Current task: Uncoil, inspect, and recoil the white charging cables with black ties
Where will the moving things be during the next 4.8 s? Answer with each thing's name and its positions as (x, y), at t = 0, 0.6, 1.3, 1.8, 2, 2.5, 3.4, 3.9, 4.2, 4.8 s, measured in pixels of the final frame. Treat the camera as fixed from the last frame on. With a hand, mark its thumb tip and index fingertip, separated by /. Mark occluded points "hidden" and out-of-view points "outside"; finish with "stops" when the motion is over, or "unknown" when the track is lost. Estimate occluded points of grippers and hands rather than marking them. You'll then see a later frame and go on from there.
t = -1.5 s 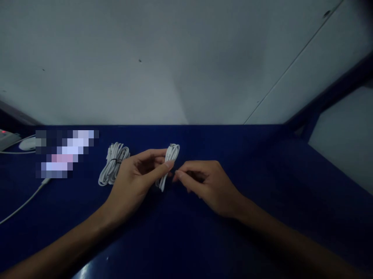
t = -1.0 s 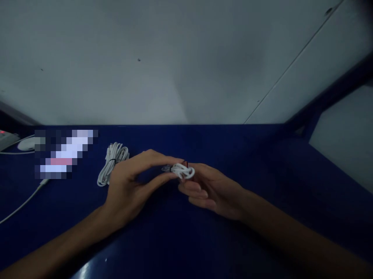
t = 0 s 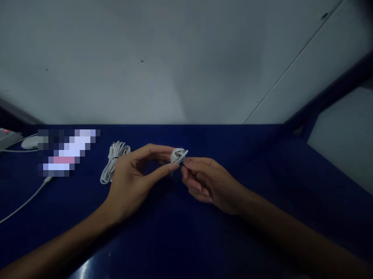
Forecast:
white charging cable: (178, 157) (185, 164) (174, 163) (183, 158) (179, 158) (180, 162) (178, 161) stops
left hand: (178, 166)/(179, 152) (185, 167)/(187, 158) (178, 161)/(177, 153) (183, 164)/(184, 151) (182, 165)/(182, 151) (182, 168)/(185, 156) (183, 167)/(183, 155) (180, 161)/(180, 151) (183, 166)/(181, 155) (183, 165)/(179, 156)
right hand: (183, 160)/(186, 180) (185, 163)/(187, 176) (185, 169)/(183, 180) (185, 163)/(185, 177) (184, 167)/(180, 174) (185, 171)/(192, 181) (185, 172)/(188, 179) (188, 170)/(181, 167) (186, 172)/(184, 167) (185, 170)/(183, 173)

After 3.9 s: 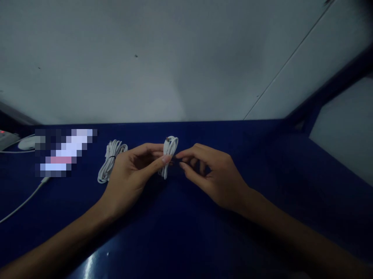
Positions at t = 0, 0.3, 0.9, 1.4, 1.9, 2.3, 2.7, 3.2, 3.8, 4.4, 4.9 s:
white charging cable: (168, 155) (171, 156) (169, 155) (170, 159) (170, 159) (169, 161) (169, 160) (171, 163) (171, 164) (169, 164) (170, 168)
black twist tie: (174, 159) (175, 160) (172, 163) (174, 161) (173, 161) (173, 160) (173, 159) (173, 164) (172, 168) (170, 168) (171, 172)
left hand: (173, 157)/(173, 147) (177, 162)/(175, 151) (176, 161)/(173, 152) (176, 161)/(169, 144) (174, 155)/(175, 151) (171, 153)/(176, 151) (170, 152)/(175, 154) (173, 155)/(175, 156) (174, 156)/(175, 155) (173, 164)/(171, 154) (174, 163)/(174, 155)
right hand: (182, 166)/(175, 163) (180, 169)/(178, 163) (179, 166)/(176, 169) (182, 162)/(178, 162) (181, 158)/(177, 163) (180, 159)/(179, 157) (182, 158)/(182, 157) (180, 164)/(180, 166) (180, 167)/(175, 174) (176, 167)/(174, 169) (175, 169)/(176, 172)

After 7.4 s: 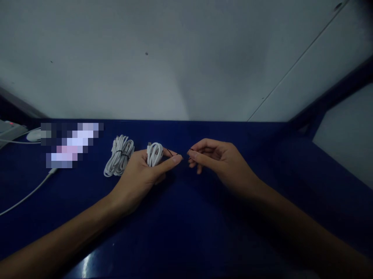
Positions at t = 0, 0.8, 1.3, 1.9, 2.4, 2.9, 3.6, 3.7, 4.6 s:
white charging cable: (154, 155) (152, 158) (153, 161) (152, 161) (152, 162) (152, 163) (154, 167) (158, 168) (166, 174)
black twist tie: (186, 157) (187, 160) (187, 163) (184, 164) (186, 167) (186, 168) (192, 159) stops
left hand: (185, 158)/(177, 162) (181, 160)/(176, 165) (179, 165)/(174, 172) (177, 165)/(172, 169) (174, 166)/(172, 172) (175, 165)/(172, 173) (181, 169)/(174, 165) (183, 172)/(178, 162) (181, 173)/(181, 181)
right hand: (186, 155)/(189, 157) (195, 159)/(200, 163) (197, 161)/(201, 164) (193, 165)/(199, 170) (196, 168)/(202, 173) (199, 170)/(206, 175) (201, 158)/(205, 160) (199, 159)/(204, 161) (194, 157)/(199, 160)

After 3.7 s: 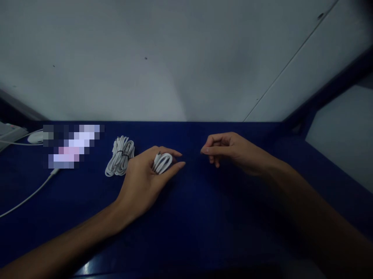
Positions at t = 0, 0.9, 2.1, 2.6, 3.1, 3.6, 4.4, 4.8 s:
white charging cable: (162, 163) (170, 168) (161, 159) (171, 165) (175, 170) (178, 172) stops
black twist tie: (193, 154) (191, 153) (207, 145) hidden hidden hidden hidden hidden
left hand: (185, 165)/(181, 157) (184, 166)/(184, 174) (184, 156)/(176, 167) (168, 137)/(188, 147) (186, 150)/(197, 155) (188, 149)/(196, 153) (189, 149)/(196, 147) (191, 149)/(196, 145)
right hand: (200, 154)/(205, 156) (196, 151)/(200, 154) (214, 144)/(215, 149) (205, 140)/(204, 143) (188, 158)/(189, 163) (185, 162)/(191, 165) (182, 166)/(185, 167) (179, 167)/(184, 165)

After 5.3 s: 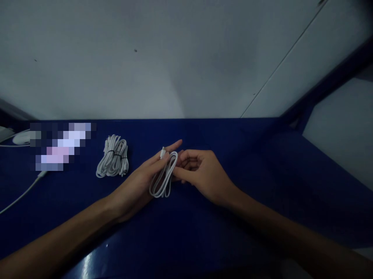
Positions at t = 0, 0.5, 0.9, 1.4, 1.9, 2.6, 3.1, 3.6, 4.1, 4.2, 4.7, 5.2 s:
white charging cable: (164, 174) (169, 173) (164, 170) (167, 165) (165, 167) (166, 168) (168, 168) (171, 171) (175, 164) (176, 162) (174, 169) (179, 169)
left hand: (172, 149)/(180, 144) (172, 151)/(180, 140) (163, 142)/(173, 137) (158, 139)/(168, 135) (161, 147)/(179, 150) (162, 147)/(174, 143) (163, 147)/(174, 141) (165, 152)/(174, 143) (167, 146)/(176, 145) (166, 145)/(178, 148) (169, 152)/(168, 148) (173, 158)/(176, 158)
right hand: (165, 171)/(171, 169) (167, 168)/(168, 166) (164, 170)/(169, 168) (175, 157)/(172, 160) (171, 159)/(171, 162) (168, 164)/(172, 163) (171, 159)/(172, 159) (168, 156)/(168, 175) (175, 146)/(176, 164) (176, 146)/(176, 162) (170, 153)/(167, 167) (175, 155)/(175, 172)

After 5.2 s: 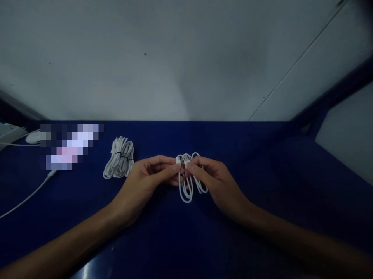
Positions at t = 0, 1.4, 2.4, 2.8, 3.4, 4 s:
right hand: (186, 162)/(185, 179) (190, 167)/(183, 176) (187, 168)/(185, 180) stops

